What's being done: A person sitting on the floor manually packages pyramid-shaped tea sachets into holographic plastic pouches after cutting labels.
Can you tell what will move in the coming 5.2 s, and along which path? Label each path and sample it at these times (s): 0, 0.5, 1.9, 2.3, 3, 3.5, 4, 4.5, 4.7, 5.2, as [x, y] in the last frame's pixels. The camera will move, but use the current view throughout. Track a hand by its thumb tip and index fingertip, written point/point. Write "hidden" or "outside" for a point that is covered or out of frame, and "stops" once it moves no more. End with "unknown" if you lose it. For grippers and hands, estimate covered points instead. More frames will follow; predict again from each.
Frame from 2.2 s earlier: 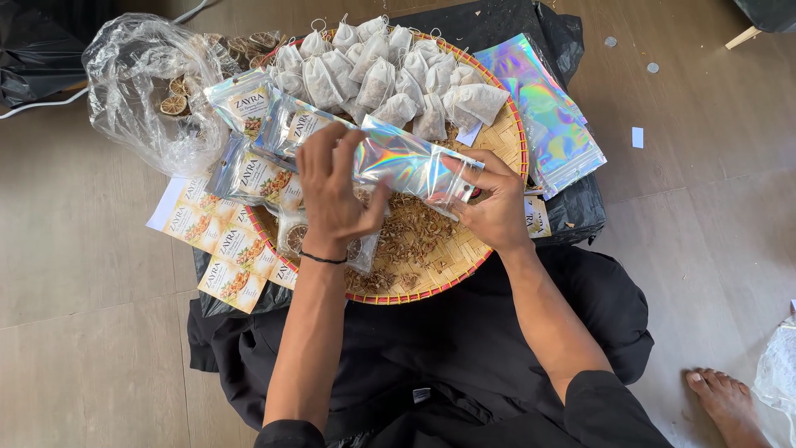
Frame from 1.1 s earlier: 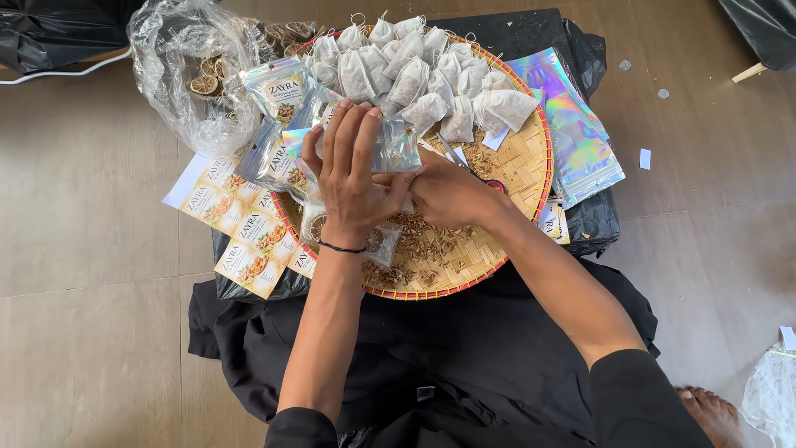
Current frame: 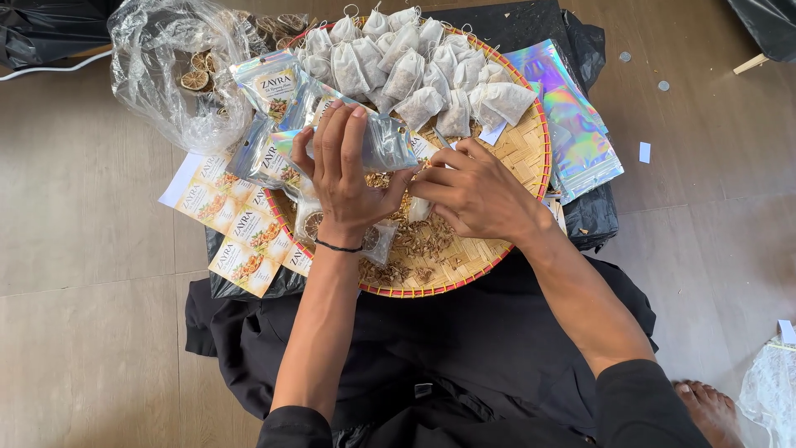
holographic pouch with clear front: [351, 144] [367, 152] [412, 162] [412, 163] [415, 165] [417, 166] [425, 172] [433, 164] stops
tea sachet with citrus slice: [419, 205] [454, 208] [481, 179] [474, 176] [468, 174] [460, 175] hidden hidden hidden hidden
left hand: [422, 156]/[364, 108] [438, 171]/[401, 115] [464, 200]/[466, 140] [464, 201]/[466, 141] [464, 203]/[468, 143] [468, 201]/[472, 143] [476, 198]/[483, 160] [454, 177]/[478, 142] [446, 174]/[473, 141] [468, 196]/[490, 161]
right hand: [428, 204]/[413, 191] [462, 209]/[457, 198] [479, 191]/[479, 173] [472, 190]/[486, 170] [469, 189]/[476, 167] [476, 186]/[460, 172] [465, 221]/[445, 203] [472, 203]/[452, 174] [477, 203]/[460, 173] [474, 198]/[454, 184]

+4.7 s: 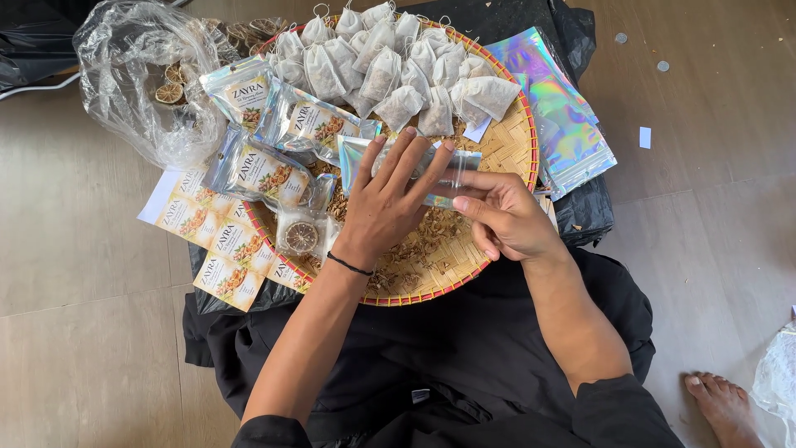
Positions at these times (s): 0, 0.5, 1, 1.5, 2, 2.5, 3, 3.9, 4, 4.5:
holographic pouch with clear front: [409, 169] [415, 171] [440, 163] [443, 162] [433, 155] [384, 159] [327, 134] [328, 137] [334, 142] [368, 149]
tea sachet with citrus slice: hidden hidden [362, 251] [362, 251] [362, 251] [362, 251] [362, 251] [391, 224] [409, 209] [425, 211]
left hand: [427, 177]/[450, 143] [452, 198]/[469, 162] [414, 168]/[386, 140] [417, 174]/[384, 145] [426, 177]/[366, 106] [431, 174]/[421, 131] [382, 137]/[319, 106] [384, 143]/[304, 112] [391, 151]/[313, 113] [415, 167]/[365, 115]
right hand: [459, 207]/[440, 176] [459, 199]/[438, 186] [477, 191]/[457, 179] [477, 184]/[460, 173] [475, 183]/[453, 159] [425, 187]/[402, 162] [384, 239]/[368, 215] [415, 234]/[409, 216] [433, 222]/[422, 196] [437, 223]/[423, 196]

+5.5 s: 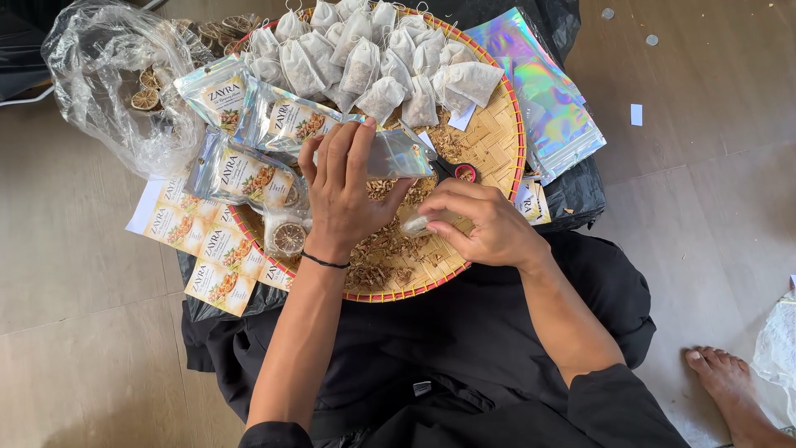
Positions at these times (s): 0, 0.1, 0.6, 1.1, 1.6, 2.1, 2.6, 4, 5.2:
holographic pouch with clear front: [373, 153] [374, 153] [374, 155] [374, 155] [378, 160] [380, 163] [390, 172] [393, 181] [419, 181]
tea sachet with citrus slice: [419, 224] [419, 225] [424, 226] [421, 234] [475, 167] [472, 167] [449, 180] [442, 190] [458, 186]
left hand: [415, 169]/[373, 117] [414, 169]/[374, 117] [416, 171]/[379, 118] [417, 175]/[388, 117] [415, 181]/[400, 122] [421, 178]/[405, 127] [431, 189]/[428, 139] [439, 196]/[444, 158] [388, 194]/[381, 168]
right hand: [430, 222]/[421, 214] [432, 225]/[423, 216] [429, 235]/[426, 219] [426, 236]/[429, 224] [474, 181]/[492, 171] [475, 178]/[490, 175] [457, 189]/[465, 192] [449, 193]/[439, 184] [482, 189]/[481, 177]

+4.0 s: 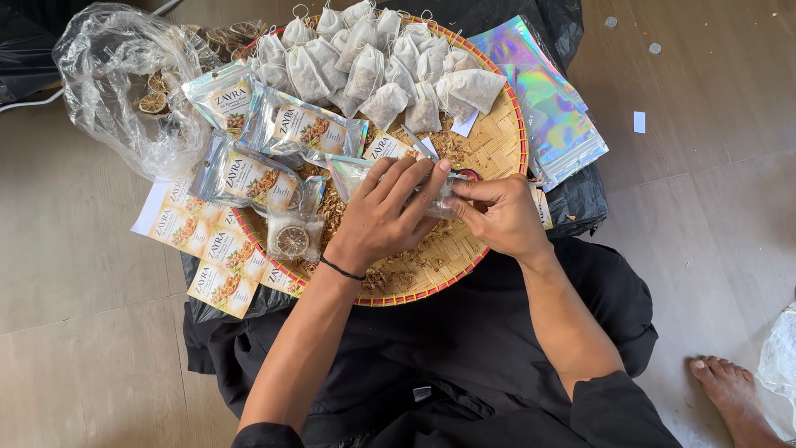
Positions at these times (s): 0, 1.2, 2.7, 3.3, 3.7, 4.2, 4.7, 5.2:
holographic pouch with clear front: [397, 183] [423, 183] [415, 193] [416, 191] [417, 186] stops
tea sachet with citrus slice: hidden [403, 190] [394, 198] [395, 195] [389, 191] [384, 188] stops
tea sachet with citrus slice: [445, 192] [461, 188] [449, 196] [439, 192] [434, 188] [430, 186] [436, 183] [428, 188]
left hand: [442, 198]/[447, 160] [392, 196]/[385, 170] [391, 205]/[384, 186] [400, 202]/[391, 178] [402, 202]/[394, 176] [400, 199]/[395, 175] [404, 204]/[396, 176] [403, 210]/[398, 175]
right hand: [451, 195]/[442, 186] [484, 192]/[483, 179] [475, 199]/[478, 196] [472, 198]/[464, 192] [469, 216]/[458, 180] [464, 200]/[458, 177] [471, 196]/[476, 172] [471, 193]/[455, 170]

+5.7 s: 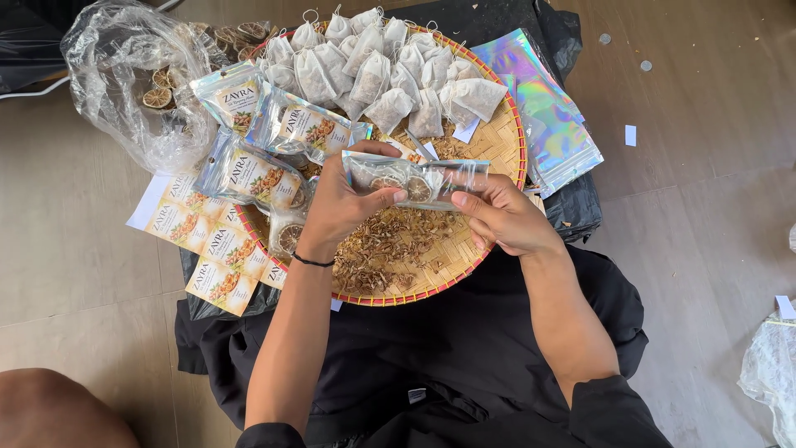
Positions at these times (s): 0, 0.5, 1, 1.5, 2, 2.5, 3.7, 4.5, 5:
holographic pouch with clear front: [415, 182] [404, 172] [397, 172] [403, 172] [408, 151] [397, 166] [406, 169] [403, 170] [399, 173]
tea sachet with citrus slice: [289, 236] [289, 236] [289, 236] [300, 246] [299, 205] [501, 157] [454, 166] [446, 173] [438, 179]
left hand: [405, 199]/[394, 160] [425, 204]/[427, 142] [418, 191]/[414, 148] [428, 200]/[420, 145] [421, 192]/[412, 148] [429, 194]/[415, 134] [436, 192]/[427, 139] [431, 189]/[431, 144] [428, 189]/[431, 145]
right hand: [463, 201]/[446, 180] [452, 179]/[436, 169] [429, 164]/[421, 149] [319, 232]/[292, 238] [316, 198]/[307, 190] [501, 165]/[513, 151] [468, 179]/[471, 167] [471, 179]/[457, 170] [460, 188]/[450, 175]

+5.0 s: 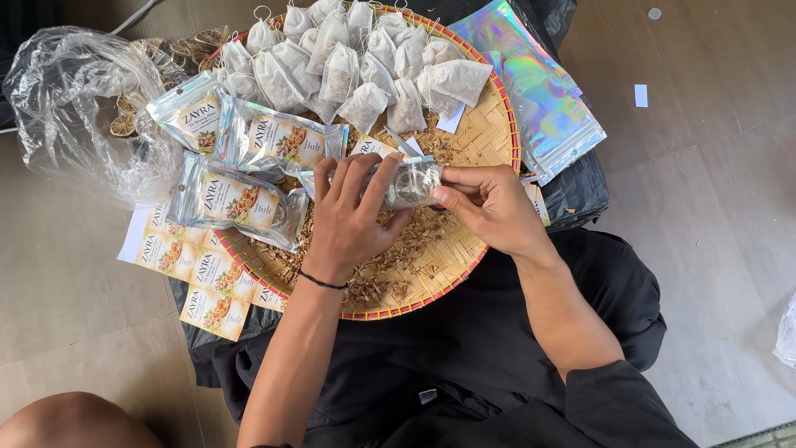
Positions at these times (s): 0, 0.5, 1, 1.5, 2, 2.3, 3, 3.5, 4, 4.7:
left hand: [407, 195]/[399, 152] [408, 197]/[400, 153] [406, 195]/[399, 153] [410, 198]/[406, 155] [414, 205]/[414, 158] [413, 208]/[412, 156] [414, 203]/[405, 147] stops
right hand: [441, 191]/[428, 177] [433, 187]/[428, 182] [430, 186]/[424, 176] [441, 192]/[435, 180] [447, 196]/[437, 184] [439, 194]/[434, 183] [431, 206]/[420, 180] [422, 208]/[413, 182] [427, 206]/[414, 175] [426, 210]/[420, 190]

